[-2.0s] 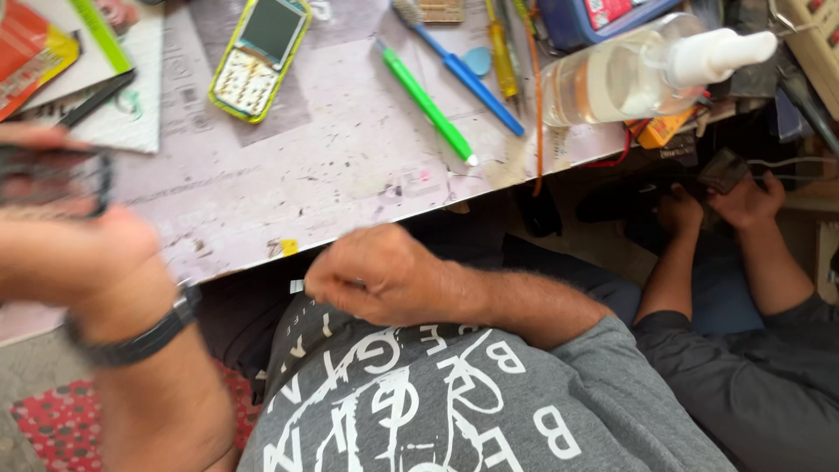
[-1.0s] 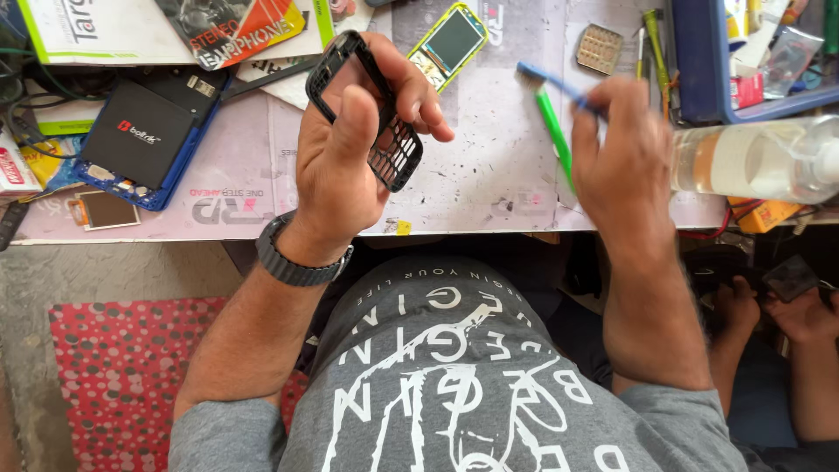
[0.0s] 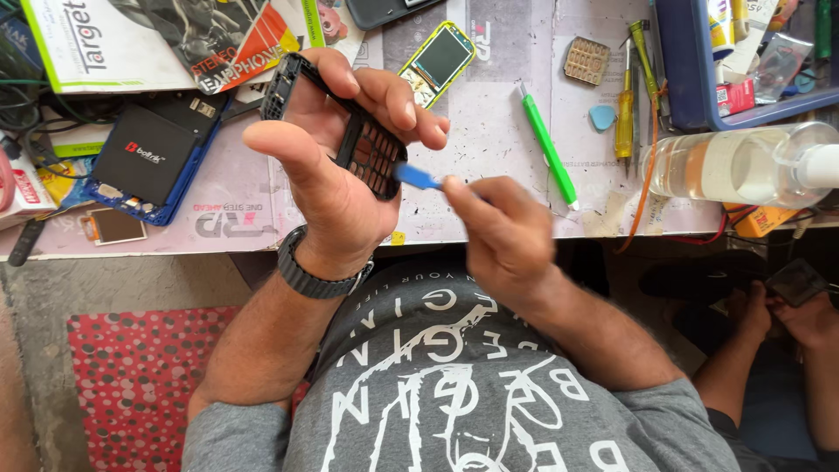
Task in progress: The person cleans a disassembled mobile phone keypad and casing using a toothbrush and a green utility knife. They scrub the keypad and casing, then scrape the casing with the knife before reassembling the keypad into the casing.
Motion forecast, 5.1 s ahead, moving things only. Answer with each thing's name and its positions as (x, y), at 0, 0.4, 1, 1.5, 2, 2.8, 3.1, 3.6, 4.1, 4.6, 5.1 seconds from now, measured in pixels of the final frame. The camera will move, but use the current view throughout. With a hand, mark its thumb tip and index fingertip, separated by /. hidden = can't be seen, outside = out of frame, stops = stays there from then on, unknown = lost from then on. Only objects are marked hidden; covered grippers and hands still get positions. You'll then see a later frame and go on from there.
black phone front casing: (341, 127) (351, 121) (354, 128) (364, 135) (355, 124) (351, 128) (345, 125) (345, 126) (356, 124) (367, 119) (353, 126)
blue toothbrush: (459, 191) (457, 189) (491, 183) (475, 188) (460, 201) (440, 211) (442, 203) (445, 200) (447, 215) (448, 212) (478, 176)
left hand: (243, 145)/(355, 101) (253, 133)/(367, 101) (253, 128)/(367, 108) (264, 134)/(384, 117) (248, 116)/(364, 102) (219, 101)/(358, 98) (216, 103)/(351, 97) (221, 99)/(355, 96) (243, 109)/(370, 101) (244, 104)/(376, 105) (238, 107)/(364, 104)
right hand: (462, 204)/(451, 184) (461, 205)/(439, 183) (484, 189)/(474, 169) (464, 200)/(452, 176) (466, 212)/(448, 188) (428, 219)/(433, 183) (433, 216)/(437, 183) (436, 216)/(438, 188) (454, 224)/(436, 200) (449, 223)/(434, 200) (471, 192)/(458, 166)

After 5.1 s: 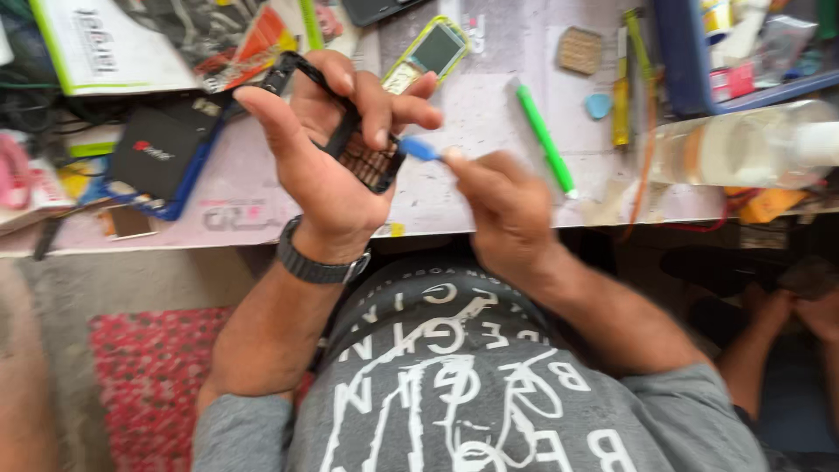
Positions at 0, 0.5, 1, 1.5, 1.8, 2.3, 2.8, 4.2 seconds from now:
black phone front casing: (336, 122) (336, 123) (336, 128) (357, 120) (369, 135) (381, 163) (387, 202) (394, 207)
blue toothbrush: (461, 168) (437, 207) (441, 199) (438, 213) (486, 172) (499, 159) (486, 164) (471, 192)
left hand: (225, 107)/(346, 102) (231, 112)/(345, 102) (231, 111)/(348, 106) (256, 105)/(370, 104) (289, 107)/(395, 115) (322, 117)/(413, 113) (398, 201)/(438, 135) (420, 205)/(450, 155)
right hand: (458, 185)/(442, 159) (447, 214)/(421, 191) (451, 214)/(425, 185) (440, 210)/(419, 185) (489, 182)/(469, 158) (487, 172)/(482, 140) (489, 181)/(450, 159) (489, 202)/(455, 180)

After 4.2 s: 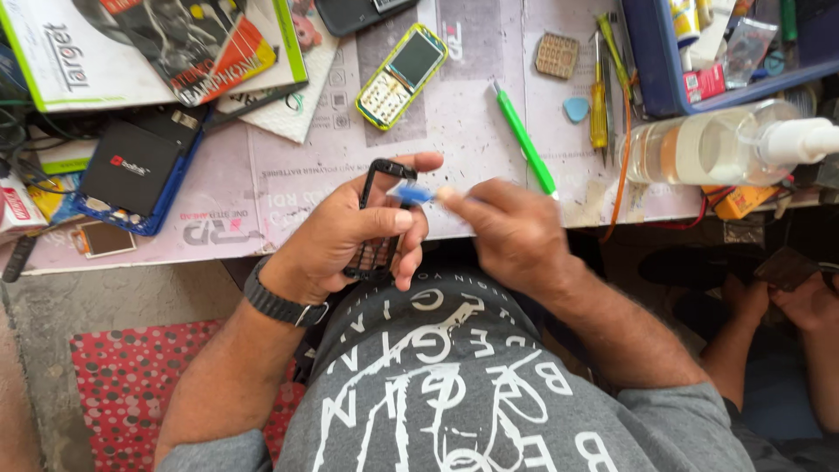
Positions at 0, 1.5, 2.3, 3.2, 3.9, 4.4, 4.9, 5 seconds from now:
black phone front casing: (380, 219) (398, 228) (398, 217) (390, 226) (397, 256) (287, 251) (225, 252) (215, 253)
blue toothbrush: (456, 203) (478, 197) (483, 187) hidden (552, 145) stops
green utility knife: (526, 140) (526, 140) (526, 140) (526, 140) (465, 159) (476, 147) (437, 218) (450, 211)
left hand: (405, 217)/(435, 165) (411, 231)/(453, 164) (369, 157)/(450, 161) (403, 213)/(433, 200) (409, 227)/(427, 243) (293, 238)/(314, 219) (225, 240)/(248, 231) (215, 237)/(236, 228)
right hand: (476, 211)/(440, 190) (476, 203)/(460, 175) (494, 194)/(472, 175) (516, 147)/(530, 133) (490, 203)/(488, 143) (488, 191)/(496, 152) (459, 242)/(459, 188) (460, 279)/(451, 217)

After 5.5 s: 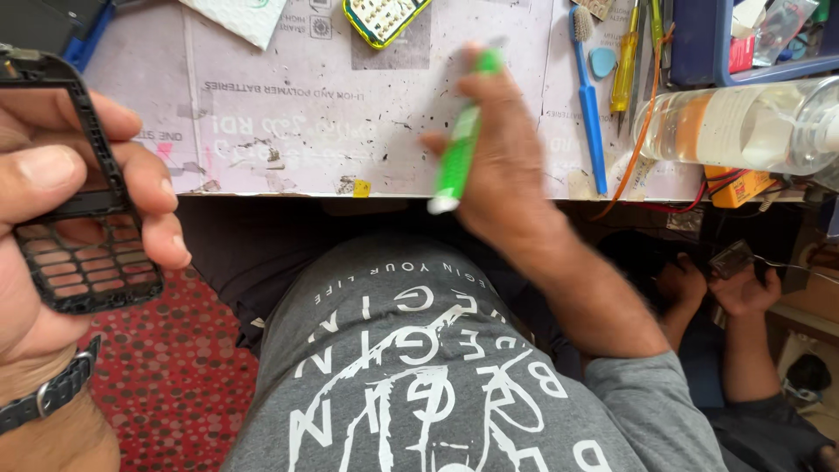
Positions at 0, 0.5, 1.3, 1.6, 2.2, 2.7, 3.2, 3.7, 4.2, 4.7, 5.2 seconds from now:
black phone front casing: (66, 184) (25, 145) (402, 141) (439, 148) (429, 164) stops
green utility knife: (465, 128) (339, 327) (605, 233) (552, 202) (553, 193) (516, 192) (523, 194) stops
left hand: (62, 163)/(108, 150) (38, 127)/(50, 123) (402, 161)/(389, 101) (441, 188)/(430, 103) (421, 193)/(430, 129) (422, 190)/(423, 134) (425, 193)/(427, 137) stops
right hand: (419, 160)/(448, 90) (347, 317)/(331, 302) (559, 230)/(534, 192) (509, 190)/(509, 161) (496, 185)/(510, 164) (472, 186)/(488, 171) stops

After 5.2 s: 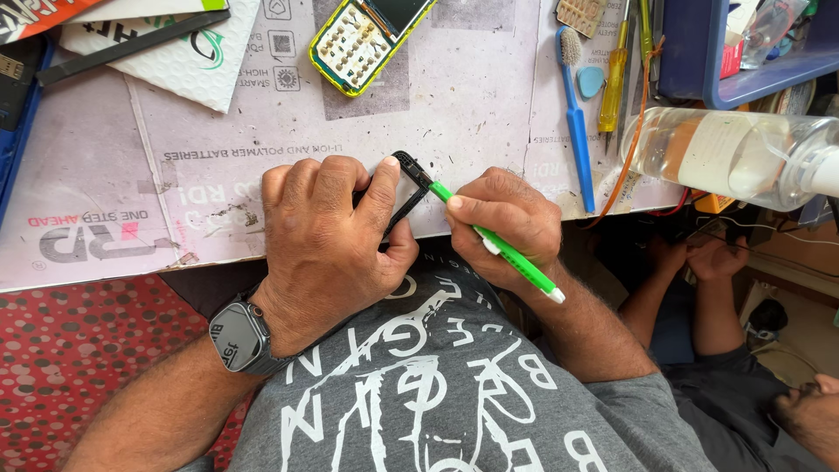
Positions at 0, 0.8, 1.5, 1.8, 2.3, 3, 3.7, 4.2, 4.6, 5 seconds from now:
black phone front casing: (396, 198) (395, 199) (395, 196) (396, 198) (395, 199) (394, 197) (394, 196) (386, 201) (367, 187) (327, 220)
blue toothbrush: (575, 119) (575, 119) (575, 119) (575, 119) (575, 119) (575, 119) (575, 119) (575, 119) (575, 119) (568, 72)
green utility knife: (496, 240) (496, 239) (491, 234) (494, 225) (492, 231) (491, 227) (489, 231) (511, 258) (568, 220) (568, 220)
left hand: (400, 218)/(392, 164) (400, 218)/(394, 163) (400, 220)/(392, 163) (400, 218)/(394, 164) (402, 218)/(393, 164) (398, 217)/(392, 163) (396, 217)/(391, 160) (392, 221)/(377, 153) (368, 203)/(360, 175) (330, 240)/(366, 135)
right hand: (446, 212)/(455, 200) (448, 208)/(454, 198) (445, 204)/(456, 191) (445, 201)/(452, 188) (442, 204)/(448, 190) (439, 201)/(447, 188) (437, 197)/(446, 186) (440, 200)/(455, 190) (534, 112)/(522, 84) (556, 94)/(584, 89)

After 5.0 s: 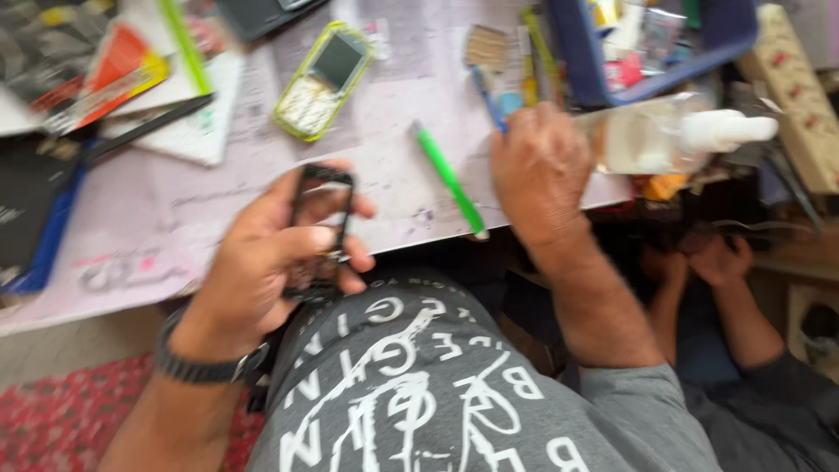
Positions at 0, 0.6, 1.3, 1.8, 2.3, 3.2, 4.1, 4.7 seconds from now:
black phone front casing: (319, 231) (339, 241) (329, 237) (323, 232) (326, 237) (330, 227) (251, 187) (216, 181)
blue toothbrush: (499, 121) (389, 198) (348, 227) (359, 216) (383, 180) (375, 242) (331, 263) (314, 275)
left hand: (320, 241)/(344, 173) (349, 252)/(369, 171) (265, 183)/(363, 175) (260, 181)/(353, 169) (268, 183)/(359, 169) (281, 187)/(359, 165) (172, 174)/(277, 164) (106, 199)/(238, 155)
right hand: (497, 138)/(515, 130) (409, 201)/(389, 180) (391, 196)/(365, 188) (396, 204)/(377, 194) (407, 197)/(380, 187) (421, 228)/(400, 218) (348, 254)/(334, 235) (335, 252)/(328, 235)

